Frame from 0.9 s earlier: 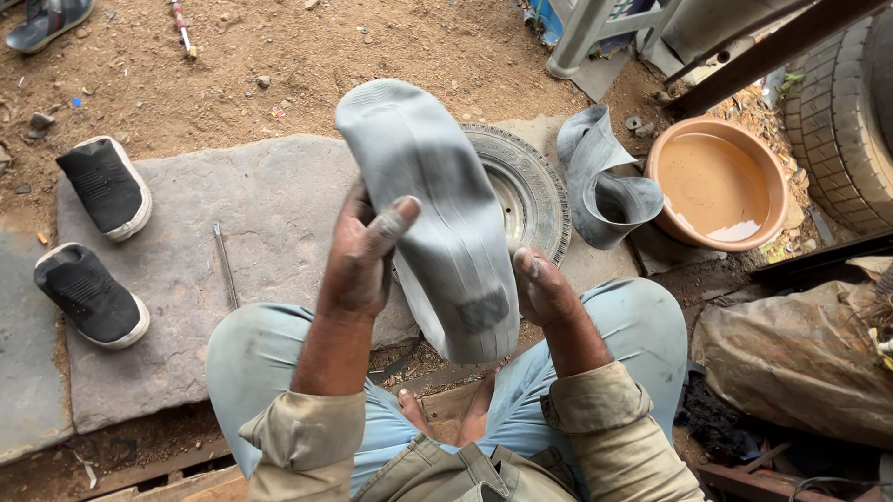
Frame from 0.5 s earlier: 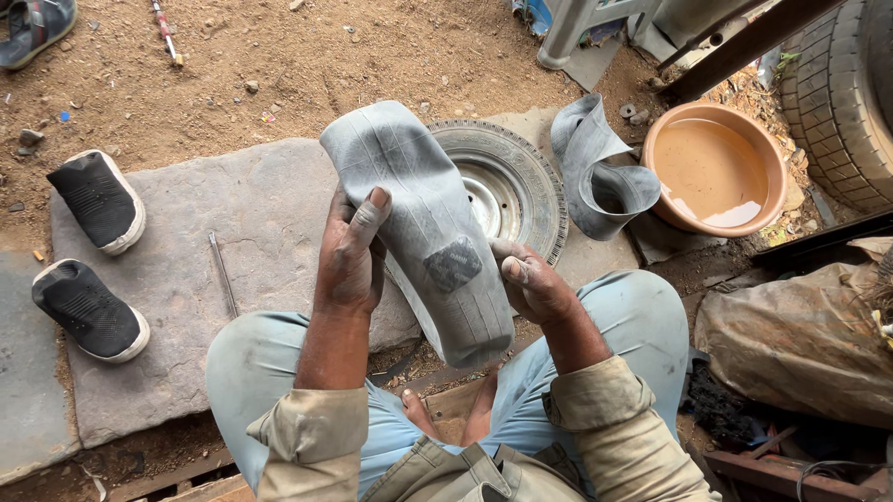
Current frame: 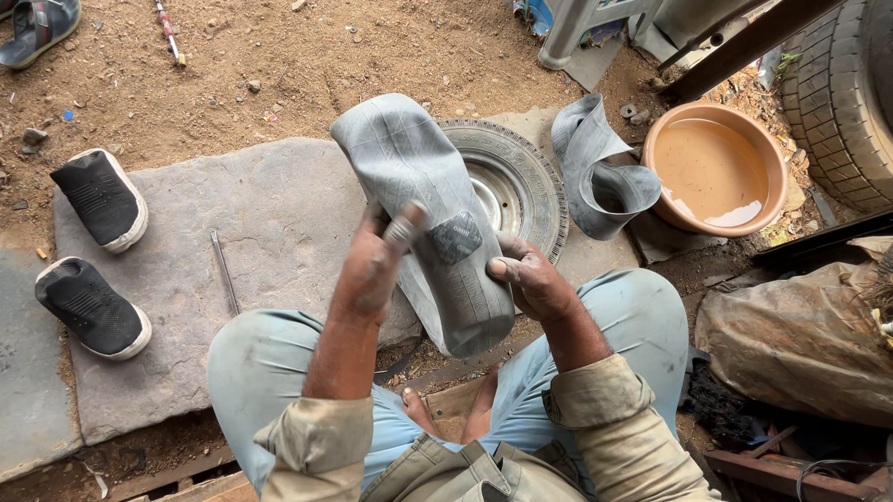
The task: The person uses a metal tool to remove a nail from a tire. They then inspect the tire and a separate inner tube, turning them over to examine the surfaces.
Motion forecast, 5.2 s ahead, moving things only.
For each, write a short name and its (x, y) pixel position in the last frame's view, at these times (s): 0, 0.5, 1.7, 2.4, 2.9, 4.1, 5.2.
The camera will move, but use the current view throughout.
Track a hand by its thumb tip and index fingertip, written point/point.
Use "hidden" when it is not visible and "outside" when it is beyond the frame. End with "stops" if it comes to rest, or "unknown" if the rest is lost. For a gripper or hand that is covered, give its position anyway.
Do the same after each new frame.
left hand: (411, 213)/(406, 187) (452, 242)/(424, 207) (413, 217)/(411, 183) (429, 231)/(426, 202) (379, 184)/(387, 156) (446, 262)/(431, 209) (402, 216)/(406, 201)
right hand: (498, 265)/(465, 239) (499, 254)/(471, 237) (500, 275)/(462, 252) (490, 260)/(469, 249) (522, 269)/(455, 252) (495, 254)/(483, 249) (480, 276)/(463, 257)

